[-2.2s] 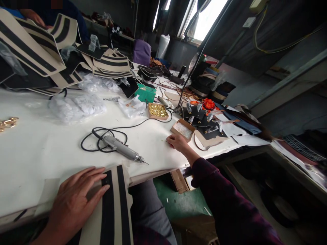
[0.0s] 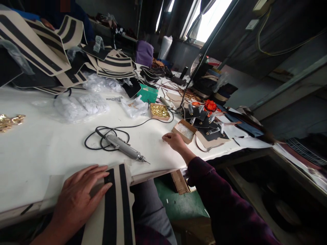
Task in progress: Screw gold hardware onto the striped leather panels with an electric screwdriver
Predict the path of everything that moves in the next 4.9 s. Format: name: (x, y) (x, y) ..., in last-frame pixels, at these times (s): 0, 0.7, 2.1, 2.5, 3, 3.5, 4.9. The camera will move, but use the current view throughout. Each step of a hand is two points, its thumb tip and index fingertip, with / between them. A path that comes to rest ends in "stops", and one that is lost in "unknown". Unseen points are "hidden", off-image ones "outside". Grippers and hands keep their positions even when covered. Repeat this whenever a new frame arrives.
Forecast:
right hand: (164, 138)/(163, 141) (162, 140)/(163, 140) (164, 140)/(162, 140) (166, 138)/(165, 139) (165, 139)/(164, 141) (165, 139)/(166, 139) (163, 158)/(162, 157)

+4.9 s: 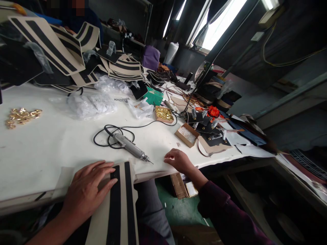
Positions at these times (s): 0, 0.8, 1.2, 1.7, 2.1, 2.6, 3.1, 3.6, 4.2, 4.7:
beige and black striped leather panel: (115, 206) (112, 216) (113, 215) (113, 215) (115, 215) (115, 216) (115, 214) (114, 214) (116, 214) (117, 214)
grey corded electric screwdriver: (131, 147) (131, 147) (131, 147) (131, 147) (131, 147) (131, 147) (131, 147) (131, 147) (135, 137) (131, 145)
right hand: (166, 159)/(165, 158) (167, 154)/(167, 158) (150, 162)/(150, 164) (115, 175)/(113, 178) (115, 175)/(114, 178) (117, 174)/(116, 176) (115, 174)/(119, 173) (115, 170)/(118, 173) (134, 140)/(132, 141) (101, 157)/(113, 158)

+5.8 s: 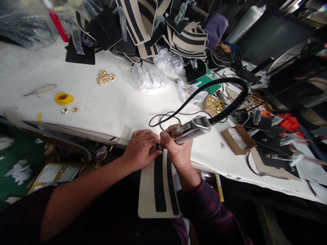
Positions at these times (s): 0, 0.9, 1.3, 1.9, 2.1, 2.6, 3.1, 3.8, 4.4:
beige and black striped leather panel: (159, 179) (157, 178) (158, 178) (165, 177) (172, 181) (177, 206) (152, 176) (150, 173) (151, 170)
grey corded electric screwdriver: (188, 131) (184, 129) (177, 117) (184, 128) stops
small gold screw: hidden hidden (161, 148) (157, 149) (162, 154) (154, 172) (143, 198) (145, 193) (148, 191)
left hand: (160, 149)/(160, 144) (159, 149)/(162, 140) (160, 151)/(161, 145) (159, 151)/(157, 138) (161, 152)/(157, 140) (146, 172)/(145, 151) (163, 155)/(158, 153) (152, 151)/(149, 133) (161, 150)/(158, 147)
right hand: (160, 132)/(166, 137) (155, 140)/(164, 138) (168, 125)/(173, 118) (200, 158)/(199, 149) (199, 205)/(187, 185) (201, 199)/(189, 197) (179, 152)/(171, 147) (164, 144)/(161, 139) (168, 143)/(165, 141)

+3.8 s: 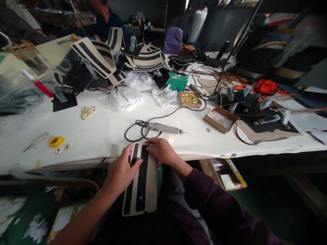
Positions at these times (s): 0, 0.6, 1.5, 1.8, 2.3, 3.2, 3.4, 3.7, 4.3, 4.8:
beige and black striped leather panel: (142, 178) (140, 175) (66, 200) (56, 186) (79, 197) (119, 194) (124, 189) (125, 181) (145, 181) (144, 176)
gold ring fitting: (67, 147) (67, 147) (67, 147) (68, 147) (64, 179) (120, 178) (122, 177) (125, 174) hidden hidden
small gold screw: (141, 198) (140, 194) hidden hidden hidden hidden hidden hidden (145, 202) (146, 193)
left hand: (139, 158)/(133, 144) (144, 154)/(144, 153) (62, 186)/(71, 182) (47, 194)/(53, 184) (64, 200)/(76, 184) (113, 188)/(120, 183) (118, 184)/(123, 181) (121, 178)/(127, 174) (146, 157)/(146, 153) (144, 152)/(136, 136)
right hand: (148, 148)/(145, 145) (146, 146)/(146, 145) (63, 146)/(64, 146) (69, 147)/(69, 149) (53, 181)/(76, 177) (115, 187)/(124, 170) (119, 184)/(127, 176) (128, 179)/(129, 174) (150, 156)/(148, 155) (148, 150)/(149, 148)

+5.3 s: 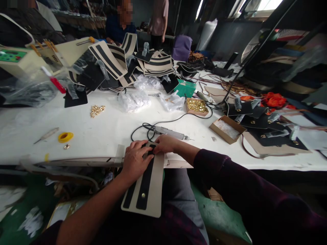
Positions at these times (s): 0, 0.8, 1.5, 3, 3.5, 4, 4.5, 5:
right hand: (154, 153)/(157, 151) (155, 149)/(154, 145) (206, 139)/(205, 137) (167, 146)/(168, 149) (152, 150)/(152, 152) stops

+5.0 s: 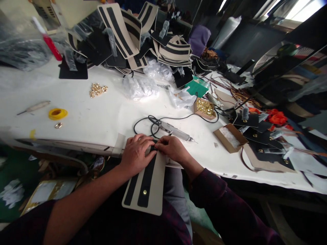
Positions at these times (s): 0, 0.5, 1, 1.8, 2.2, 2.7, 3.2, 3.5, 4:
grey corded electric screwdriver: (176, 131) (174, 131) (194, 119) (176, 122) (176, 123) (173, 125) (173, 124) (173, 125) (184, 112)
right hand: (156, 145)/(157, 148) (174, 135)/(174, 128) (190, 114)/(187, 119) (157, 127)/(163, 135) (156, 127)/(160, 134) (153, 130)/(158, 138) (153, 134)/(159, 140) (154, 130)/(158, 138) (166, 120)/(170, 124)

